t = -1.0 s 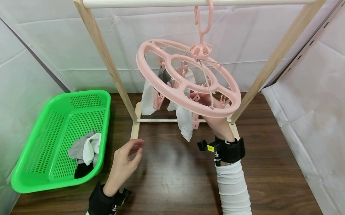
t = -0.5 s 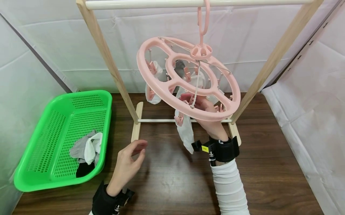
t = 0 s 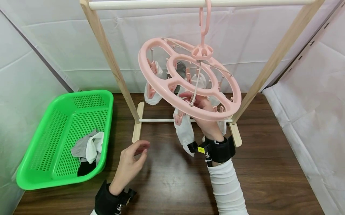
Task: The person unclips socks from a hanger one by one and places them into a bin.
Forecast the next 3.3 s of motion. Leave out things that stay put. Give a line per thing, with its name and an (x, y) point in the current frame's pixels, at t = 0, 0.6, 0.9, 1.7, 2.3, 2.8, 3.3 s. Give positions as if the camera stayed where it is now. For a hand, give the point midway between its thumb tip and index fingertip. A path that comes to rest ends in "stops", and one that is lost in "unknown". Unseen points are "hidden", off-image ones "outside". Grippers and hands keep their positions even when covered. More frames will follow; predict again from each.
white sock: (184, 133) (184, 133) (184, 133) (175, 128) (161, 130) (131, 130) (85, 131)
left hand: (151, 146) (164, 129) (173, 123) (168, 122) (154, 126) (124, 126) (81, 125)

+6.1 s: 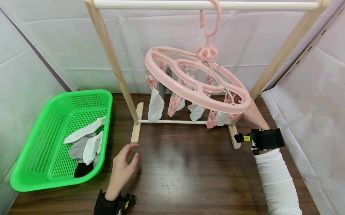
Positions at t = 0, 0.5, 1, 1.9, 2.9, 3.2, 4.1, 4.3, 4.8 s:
pink round clip hanger: (197, 79) (197, 80) (194, 79) (190, 79) (190, 78) (190, 78) (191, 80) stops
white sock: (222, 118) (222, 118) (222, 118) (222, 118) (222, 118) (200, 144) (186, 145) (182, 144) (166, 137)
left hand: (141, 148) (147, 151) (151, 153) (152, 156) (194, 143) (193, 142) (176, 138) (172, 137) (156, 131)
right hand: (226, 100) (230, 101) (231, 107) (219, 116) (199, 121) (195, 124) (204, 121) (208, 119) (215, 114)

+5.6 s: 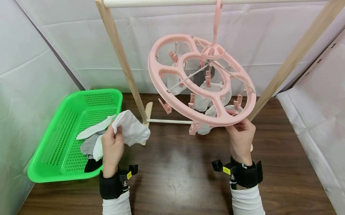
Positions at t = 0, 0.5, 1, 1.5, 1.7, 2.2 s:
white sock: (131, 128) (111, 130) (95, 138) (97, 157) stops
left hand: (126, 124) (104, 126) (83, 133) (77, 136) (86, 134) (98, 130)

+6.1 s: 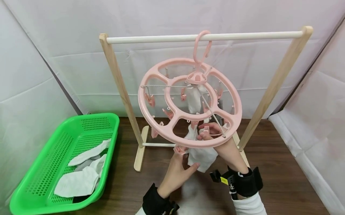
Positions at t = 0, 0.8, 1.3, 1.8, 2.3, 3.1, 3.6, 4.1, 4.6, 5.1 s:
white sock: (202, 155) (192, 170) (154, 171) (96, 161) (77, 161) (78, 172) stops
left hand: (196, 150) (189, 156) (149, 158) (85, 158) (67, 155) (78, 168) (100, 176) (115, 176) (143, 173) (158, 167)
right hand: (201, 130) (204, 130) (205, 137) (213, 158) (216, 154) (217, 127) unknown

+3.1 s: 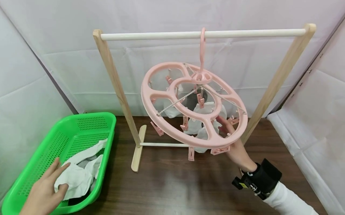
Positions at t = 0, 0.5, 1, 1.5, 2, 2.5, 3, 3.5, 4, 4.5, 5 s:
white sock: (202, 139) (202, 139) (202, 139) (202, 139) (202, 139) (202, 139) (189, 158) (186, 163) (182, 164) (171, 162) (143, 158)
left hand: (73, 170) (95, 178) (111, 177) (140, 174) (155, 168) (180, 154) (187, 154) (183, 159) (179, 159) (167, 159) (141, 156)

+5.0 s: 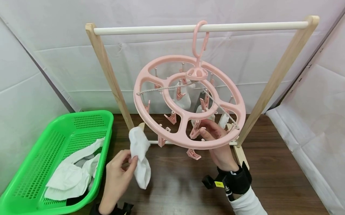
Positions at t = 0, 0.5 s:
white sock: (140, 157) (109, 155)
left hand: (139, 155) (109, 155)

